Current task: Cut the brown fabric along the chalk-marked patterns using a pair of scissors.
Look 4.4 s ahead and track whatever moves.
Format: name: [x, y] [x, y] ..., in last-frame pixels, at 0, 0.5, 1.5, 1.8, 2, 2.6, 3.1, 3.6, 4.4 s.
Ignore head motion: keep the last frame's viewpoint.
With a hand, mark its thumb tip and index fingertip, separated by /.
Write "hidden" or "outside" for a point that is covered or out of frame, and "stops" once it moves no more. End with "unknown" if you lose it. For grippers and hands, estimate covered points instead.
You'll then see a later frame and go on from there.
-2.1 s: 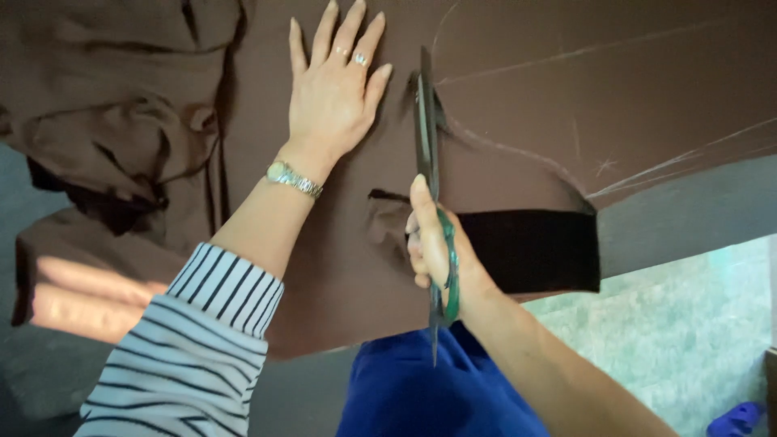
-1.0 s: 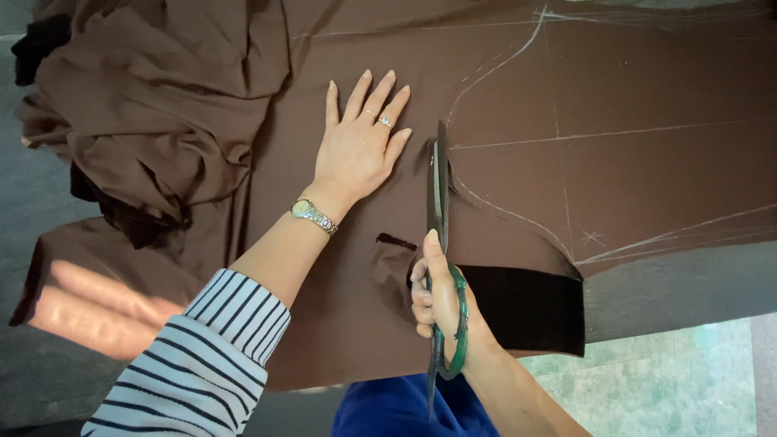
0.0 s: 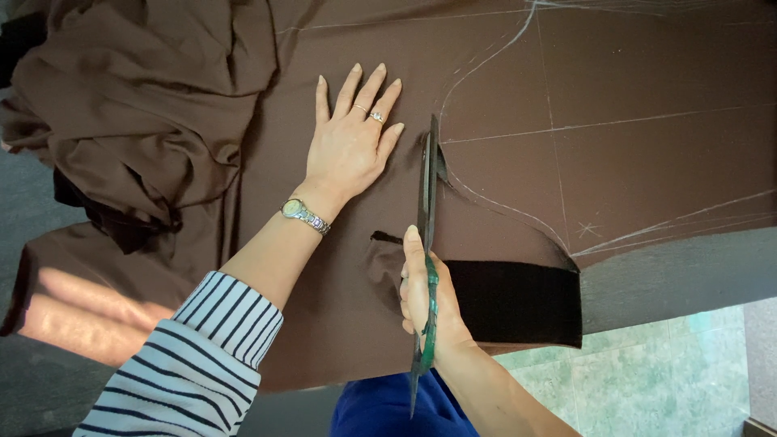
large scissors with green handles: [429, 245] [420, 232] [406, 218] [399, 216] [396, 215] [434, 193] [659, 93] outside outside
left hand: [400, 125]/[397, 83] [400, 124]/[397, 81] [396, 122]/[395, 80] [395, 122]/[394, 80] [395, 122]/[394, 80] [395, 121]/[392, 78] [410, 88]/[404, 57] outside [606, 56]/[580, 18]
right hand: [416, 226]/[413, 277] [416, 210]/[405, 264] [404, 195]/[390, 250] [396, 190]/[380, 240] [394, 189]/[380, 240] [433, 186]/[403, 218] [625, 106]/[651, 131] outside outside

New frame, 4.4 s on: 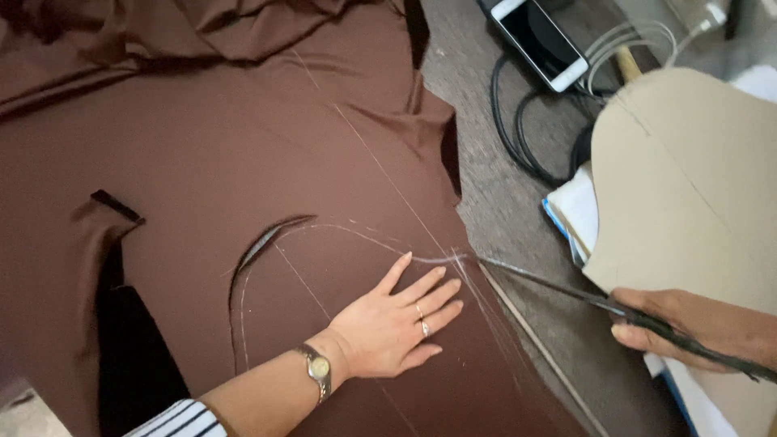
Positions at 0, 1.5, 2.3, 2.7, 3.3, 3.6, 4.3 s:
large scissors with green handles: [619, 311] [599, 236] [598, 237] [599, 238] [603, 241] [595, 249] [590, 249]
right hand: [615, 331]/[643, 335] [619, 264]/[615, 258] [618, 263]/[625, 259] [617, 265]/[626, 261] [622, 270]/[627, 263] [611, 272]/[607, 269] [600, 275]/[619, 267]

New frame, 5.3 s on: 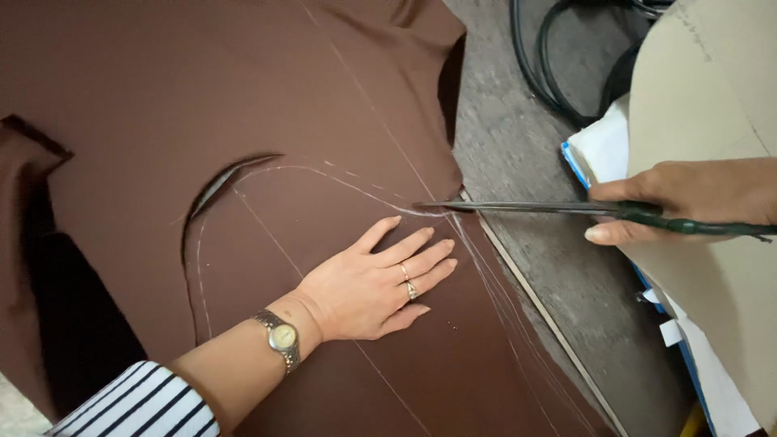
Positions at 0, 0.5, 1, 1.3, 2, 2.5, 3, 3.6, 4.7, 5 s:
large scissors with green handles: [601, 210] [600, 210] [600, 208] [605, 210] [603, 208] [600, 208] [599, 212] [591, 227] [581, 257] [565, 256]
right hand: [592, 238]/[634, 233] [592, 235]/[601, 212] [589, 234]/[625, 242] [588, 235]/[635, 244] [592, 234]/[640, 236] [590, 234]/[633, 238] [592, 238]/[634, 233] [579, 247]/[622, 246] [568, 274]/[605, 284] [554, 278]/[598, 284]

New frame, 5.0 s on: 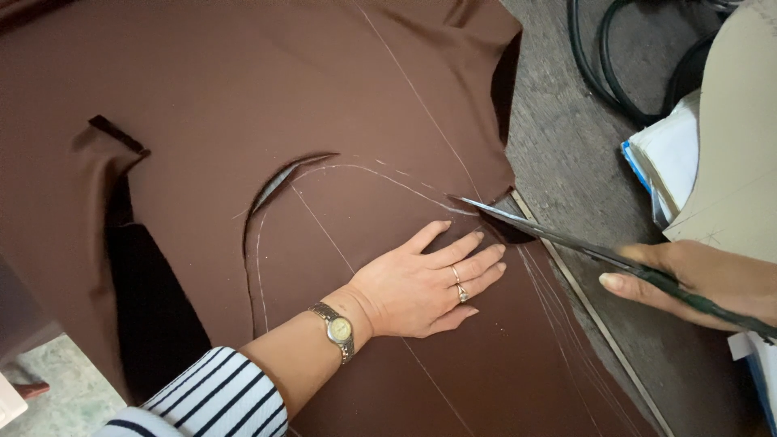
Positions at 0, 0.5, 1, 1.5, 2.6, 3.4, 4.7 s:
large scissors with green handles: [619, 260] [615, 269] [597, 266] [611, 270] [573, 265] [567, 252] [538, 193]
right hand: [607, 283]/[656, 291] [597, 287]/[638, 304] [580, 283]/[604, 304] [597, 293]/[615, 294] [553, 278]/[563, 299] [547, 268]/[584, 288] [525, 213]/[511, 220]

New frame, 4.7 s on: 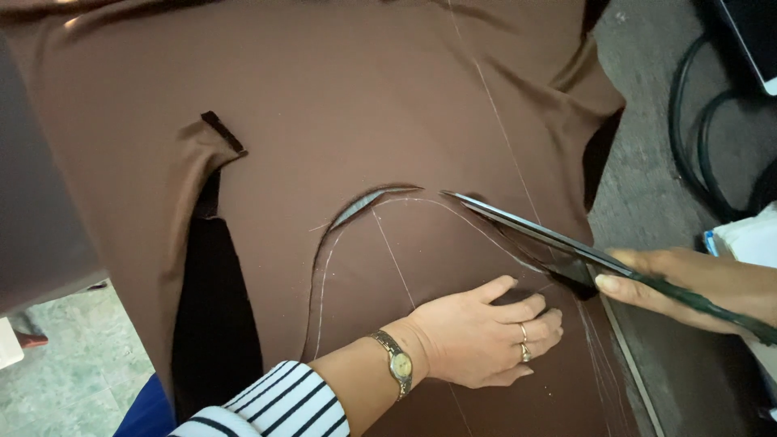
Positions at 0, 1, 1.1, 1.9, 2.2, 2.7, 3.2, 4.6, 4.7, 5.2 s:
large scissors with green handles: [613, 263] [611, 233] [609, 231] [606, 238] [657, 308] outside outside outside outside outside
left hand: [529, 374]/[556, 329] [530, 372]/[555, 327] [530, 371]/[556, 326] [527, 375]/[553, 331] [540, 372]/[570, 335] [539, 382]/[568, 340] [536, 377]/[570, 343] outside outside outside
right hand: [599, 282]/[576, 283] [602, 256]/[639, 269] [600, 254]/[638, 268] [584, 261]/[646, 258] [642, 341]/[689, 366] outside outside outside outside outside

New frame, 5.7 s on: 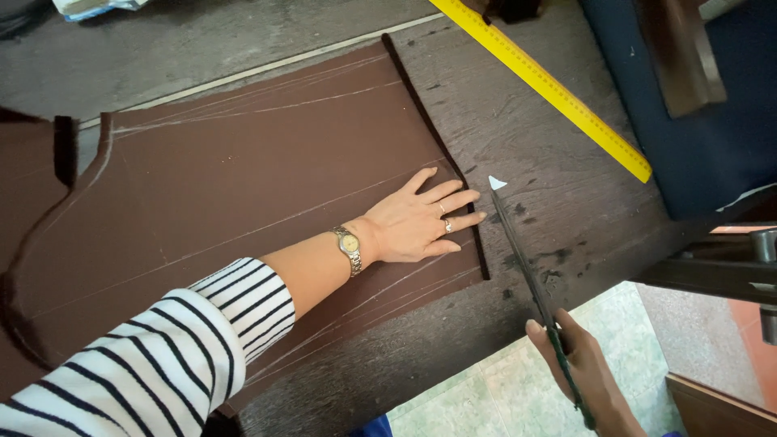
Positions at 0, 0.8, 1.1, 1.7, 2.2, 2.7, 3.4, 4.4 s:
large scissors with green handles: [546, 316] [565, 344] [568, 367] [566, 393] [546, 380] [545, 375] [546, 371] [569, 357]
left hand: [459, 249]/[483, 218] [475, 250]/[486, 248] [492, 262]/[492, 240] [503, 264]/[500, 221] [517, 254]/[499, 225] [461, 247]/[472, 230] [462, 266]/[482, 225] [461, 267]/[486, 243]
right hand: [528, 320]/[537, 340] [554, 362]/[560, 375] [558, 386]/[562, 404] [555, 426]/[568, 420] [548, 404]/[541, 413] [544, 394]/[537, 423] [542, 396]/[542, 415] [568, 385]/[585, 408]

